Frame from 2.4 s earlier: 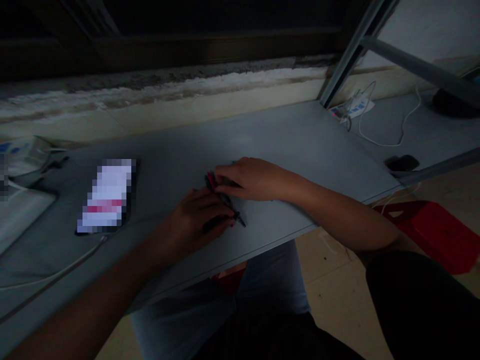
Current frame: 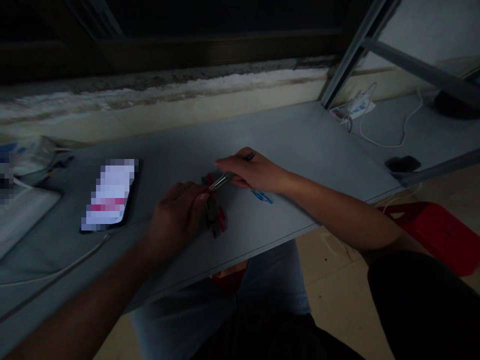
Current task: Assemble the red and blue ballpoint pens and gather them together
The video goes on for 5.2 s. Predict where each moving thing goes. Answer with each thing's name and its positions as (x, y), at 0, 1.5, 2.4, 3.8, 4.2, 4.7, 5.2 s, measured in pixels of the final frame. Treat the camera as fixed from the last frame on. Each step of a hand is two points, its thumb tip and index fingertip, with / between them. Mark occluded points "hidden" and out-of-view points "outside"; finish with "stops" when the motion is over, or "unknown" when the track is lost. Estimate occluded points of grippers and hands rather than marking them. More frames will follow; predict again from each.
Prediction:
black ballpoint pen: (228, 175) (222, 168) (222, 159) (219, 168) (216, 168) (223, 176) (218, 171)
left hand: (205, 195)/(213, 198) (207, 189)/(213, 194) (210, 192)/(215, 196) (205, 187)/(207, 188) (203, 186)/(206, 187) (206, 188)/(207, 190) (204, 188)/(204, 186)
right hand: (199, 160)/(243, 180) (225, 170)/(211, 143) (226, 149)/(217, 120) (211, 155)/(232, 162) (212, 155)/(228, 158) (214, 154)/(239, 165) (212, 155)/(242, 171)

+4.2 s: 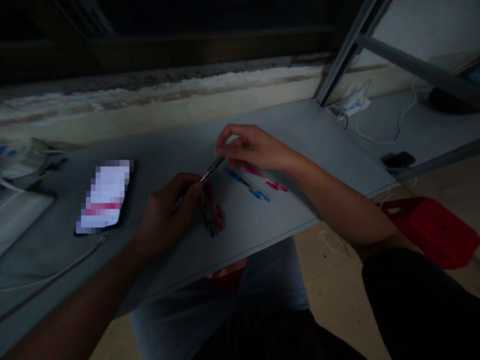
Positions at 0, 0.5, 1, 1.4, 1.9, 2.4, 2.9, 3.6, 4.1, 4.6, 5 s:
black ballpoint pen: (213, 167) (220, 174) (214, 170) (219, 178) (220, 185) (217, 185) (218, 185) (215, 184) (218, 184) (217, 182) (232, 188)
left hand: (200, 185)/(203, 187) (203, 188)/(205, 189) (201, 187)/(201, 186) (221, 216)/(225, 201) (228, 227)/(228, 225) (227, 225)/(226, 221) (225, 219)/(224, 219) (225, 222)/(225, 222) (225, 223)/(231, 219) (226, 226)/(235, 212) (217, 202)/(214, 194)
right hand: (209, 154)/(225, 157) (210, 153)/(236, 164) (208, 154)/(239, 170) (205, 146)/(237, 165) (201, 163)/(233, 170) (202, 179)/(221, 177) (207, 177)/(228, 183) (200, 176)/(221, 186) (202, 182)/(223, 189) (201, 177)/(227, 184) (221, 181)/(234, 181)

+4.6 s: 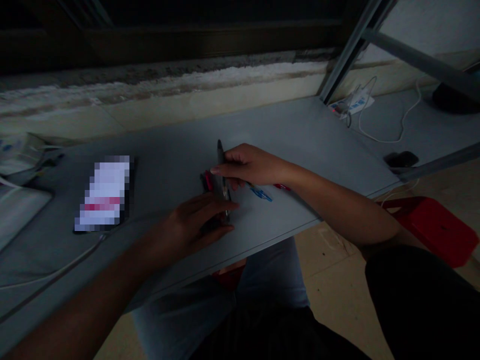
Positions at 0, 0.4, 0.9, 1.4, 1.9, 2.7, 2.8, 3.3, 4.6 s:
black ballpoint pen: (223, 181) (236, 187) (245, 190) stops
red ballpoint pen: (210, 185) (217, 202) (209, 197) (213, 195) (210, 187) (219, 183) (221, 188) (216, 189) (221, 182)
black ballpoint pen: (205, 186) (205, 186) (205, 186) (205, 186) (205, 186) (205, 186) (205, 186) (205, 186) (204, 226)
left hand: (229, 225)/(237, 211) (219, 201)/(215, 192) (214, 201)/(203, 200) (215, 205)/(203, 214) (211, 197)/(209, 201) (211, 199)/(208, 196) (215, 205)/(212, 209) (216, 202)/(203, 214) (212, 205)/(211, 205)
right hand: (203, 175)/(230, 183) (223, 180)/(236, 179) (228, 183)/(219, 177) (233, 182)/(226, 183) (196, 183)/(227, 188) (194, 163)/(236, 184) (196, 180)/(240, 186) (219, 195)/(227, 186) (204, 200)/(219, 196)

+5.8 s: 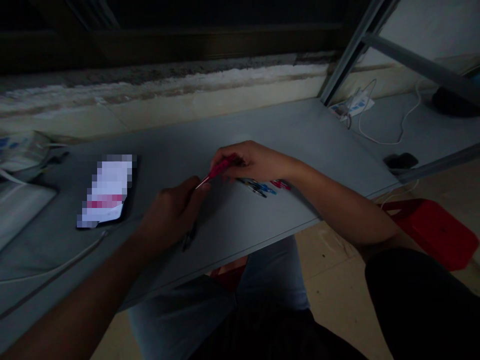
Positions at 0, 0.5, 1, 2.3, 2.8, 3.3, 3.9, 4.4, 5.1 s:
red ballpoint pen: (208, 178) (208, 179) (209, 175) (207, 174) (201, 173) (209, 178) (203, 181) (208, 179) (223, 180)
left hand: (207, 187)/(200, 202) (207, 187)/(208, 189) (205, 184)/(210, 179) (203, 183)/(206, 180) (201, 182)/(204, 177) (205, 183)/(210, 178) (205, 185)/(205, 179) (207, 190)/(208, 181) (225, 215)/(231, 219)
right hand: (222, 178)/(212, 175) (216, 176)/(211, 166) (215, 161)/(223, 167) (206, 157)/(225, 169) (210, 159)/(225, 167) (211, 162)/(232, 171) (203, 165)/(230, 179) (200, 161)/(237, 176) (204, 158)/(225, 170)

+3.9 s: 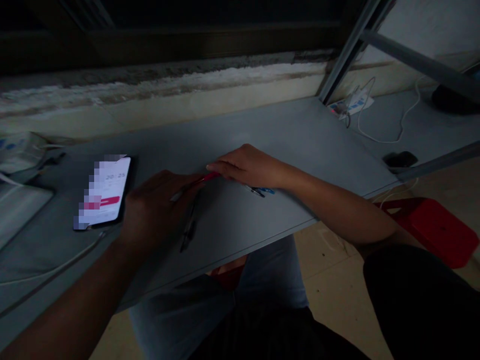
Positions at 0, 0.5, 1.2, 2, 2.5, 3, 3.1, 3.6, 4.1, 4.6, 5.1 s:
red ballpoint pen: (201, 182) (207, 180) (222, 180) (221, 185) (221, 183) (220, 184) (219, 183) (219, 183) (220, 178) (237, 181) (227, 204)
black ballpoint pen: (191, 219) (191, 219) (191, 219) (191, 219) (191, 219) (191, 219) (191, 219) (191, 219) (191, 219) (191, 219) (202, 209)
left hand: (204, 185)/(204, 179) (206, 190)/(206, 181) (224, 215)/(230, 219) (224, 220)/(229, 221) (223, 218)/(228, 220) (225, 218)/(227, 219) (223, 217)/(226, 221) (223, 216)/(227, 217) (223, 215)/(227, 212) (212, 197)/(201, 194) (210, 197)/(196, 186)
right hand: (201, 166)/(229, 180) (197, 162)/(235, 176) (202, 158)/(224, 170) (202, 166)/(222, 175) (202, 165)/(223, 174) (203, 177)/(223, 174) (203, 178)/(223, 174) (204, 177)/(223, 174) (203, 170)/(221, 168) (227, 172)/(220, 155) (201, 182)/(228, 179)

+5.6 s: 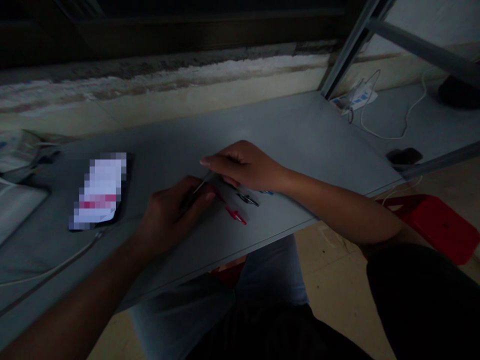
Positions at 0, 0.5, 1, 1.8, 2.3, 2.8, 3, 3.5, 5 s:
black ballpoint pen: (201, 186) (211, 173) (214, 184) (213, 184) (221, 189) (209, 174) (208, 175) (208, 176) (202, 168)
left hand: (209, 195)/(204, 193) (207, 191)/(207, 190) (208, 196)/(202, 207) (214, 198)/(211, 200) (214, 204)/(207, 220) (204, 193)/(194, 210) (202, 192)/(193, 205) (204, 190)/(202, 198) (198, 184)/(202, 183)
right hand: (188, 160)/(232, 182) (194, 148)/(237, 179) (195, 163)/(241, 189) (192, 181)/(232, 188) (195, 180)/(241, 181) (199, 172)/(228, 180) (206, 172)/(220, 177) (215, 174)/(213, 164) (206, 152)/(217, 159)

